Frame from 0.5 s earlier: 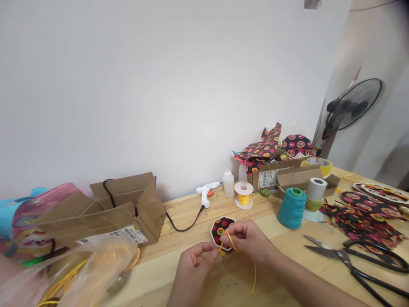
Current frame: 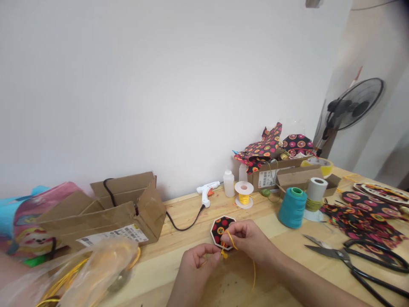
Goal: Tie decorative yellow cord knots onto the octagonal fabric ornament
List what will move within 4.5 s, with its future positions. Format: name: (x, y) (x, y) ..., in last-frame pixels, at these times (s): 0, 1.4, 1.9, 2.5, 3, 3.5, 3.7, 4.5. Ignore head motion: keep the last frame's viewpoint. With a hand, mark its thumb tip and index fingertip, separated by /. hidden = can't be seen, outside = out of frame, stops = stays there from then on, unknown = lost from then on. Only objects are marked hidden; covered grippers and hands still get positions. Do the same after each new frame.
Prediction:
yellow knotted cord: (224, 251) (218, 248) (221, 249) (217, 244) (217, 247) (217, 246) (217, 244) (216, 243)
left hand: (222, 251)/(222, 256) (217, 244)/(213, 252) (221, 248)/(217, 254) (213, 243)/(209, 249) (220, 251)/(222, 249) (220, 244)/(221, 252) (216, 244)/(220, 247) (221, 249)/(219, 238)
right hand: (221, 240)/(224, 244) (227, 237)/(216, 228) (223, 243)/(223, 250) (233, 224)/(226, 231) (227, 262)/(210, 255) (224, 249)/(218, 252) (223, 251)/(220, 253) (220, 247)/(221, 260)

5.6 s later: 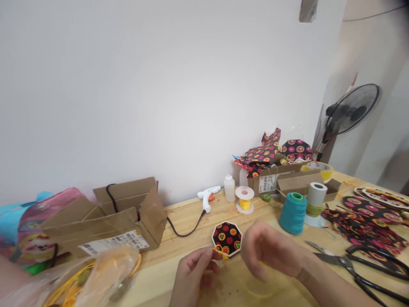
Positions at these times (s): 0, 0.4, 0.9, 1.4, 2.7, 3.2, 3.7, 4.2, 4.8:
yellow knotted cord: (222, 254) (222, 252) (219, 250) (219, 253) (223, 259) (226, 266) (225, 264) (225, 261) (224, 258)
left hand: (214, 247)/(220, 256) (212, 249)/(219, 253) (210, 247)/(212, 246) (217, 252)/(221, 247) (223, 259)/(225, 274) (226, 268)/(233, 272) (223, 270)/(229, 275) (224, 265)/(228, 269) (222, 258)/(226, 266)
right hand: (255, 232)/(249, 262) (227, 249)/(229, 254) (224, 243)/(229, 245) (225, 249)/(225, 248) (225, 247)/(224, 252) (225, 253)/(221, 260) (224, 251)/(223, 260) (223, 247)/(227, 260) (223, 240)/(227, 251)

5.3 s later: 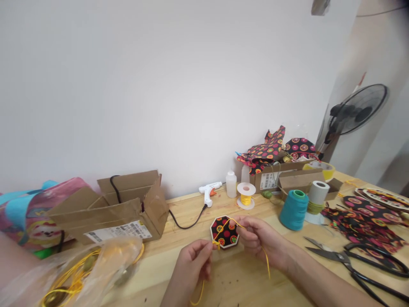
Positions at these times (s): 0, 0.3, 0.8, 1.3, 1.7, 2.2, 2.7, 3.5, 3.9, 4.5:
left hand: (216, 242)/(215, 253) (219, 242)/(218, 254) (225, 251)/(226, 256) (222, 243)/(223, 258) (220, 246)/(221, 246) (224, 248)/(218, 233) (222, 248)/(217, 237) (222, 251)/(221, 245) (221, 248)/(221, 248) (221, 245)/(219, 248)
right hand: (238, 223)/(234, 225) (237, 229)/(225, 225) (225, 255)/(213, 243) (226, 251)/(220, 251) (226, 250)/(222, 254) (222, 247)/(217, 249) (246, 258)/(242, 263) (229, 242)/(230, 244) (232, 241)/(230, 236) (231, 234)/(229, 237)

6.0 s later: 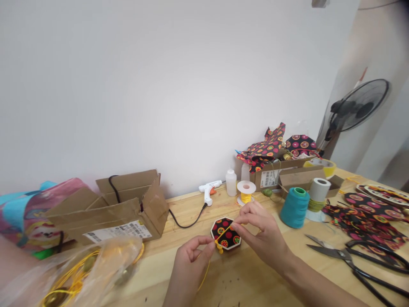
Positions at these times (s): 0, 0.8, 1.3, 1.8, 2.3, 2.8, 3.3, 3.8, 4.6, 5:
yellow knotted cord: (219, 244) (228, 254) (227, 252) (223, 249) (220, 247) (220, 245) (217, 245) (222, 250) (224, 249) (226, 247)
left hand: (217, 240)/(215, 245) (225, 252)/(226, 256) (224, 249)/(222, 257) (221, 248)/(221, 254) (217, 242)/(220, 243) (224, 244)/(227, 251) (219, 245)/(215, 236) (226, 250)/(219, 234) (222, 249)/(219, 241) (225, 249)/(227, 251)
right hand: (236, 222)/(234, 227) (234, 225)/(232, 230) (236, 219)/(235, 224) (236, 223)/(242, 232) (228, 259)/(212, 241) (227, 248)/(220, 247) (226, 249)/(222, 253) (223, 246)/(220, 254) (225, 255)/(231, 249) (230, 236)/(228, 237)

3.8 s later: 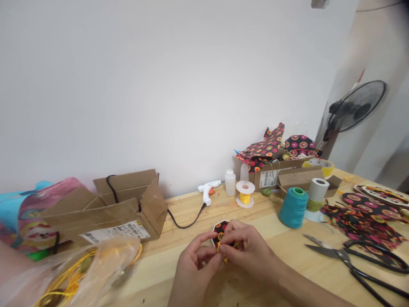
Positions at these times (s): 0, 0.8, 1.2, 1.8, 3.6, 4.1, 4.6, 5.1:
yellow knotted cord: (221, 251) (222, 250) (225, 247) (223, 245) (235, 245) (236, 254) (229, 254) (228, 254)
left hand: (225, 250)/(218, 235) (220, 249)/(218, 241) (223, 250)/(225, 251) (220, 247)/(222, 244) (223, 270)/(224, 271) (227, 267)/(228, 246) (226, 257)/(223, 264) (231, 260)/(228, 270)
right hand: (222, 247)/(219, 255) (224, 256)/(230, 249) (229, 237)/(227, 237) (231, 223)/(231, 229) (234, 213)/(237, 222) (229, 227)/(230, 233) (237, 235)/(241, 250) (234, 250)/(220, 248)

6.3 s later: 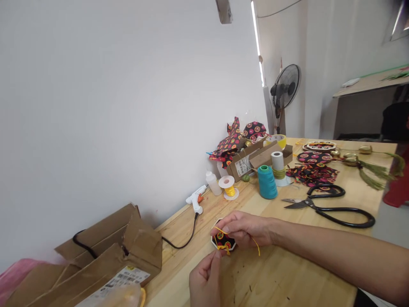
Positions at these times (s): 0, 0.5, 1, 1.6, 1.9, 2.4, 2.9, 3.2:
right hand: (225, 232)/(214, 234) (226, 229)/(216, 233) (228, 252)/(219, 255) (224, 249)/(221, 249) (221, 254)/(217, 254) (237, 223)/(239, 237) (231, 249)/(229, 248) (227, 232)/(228, 233)

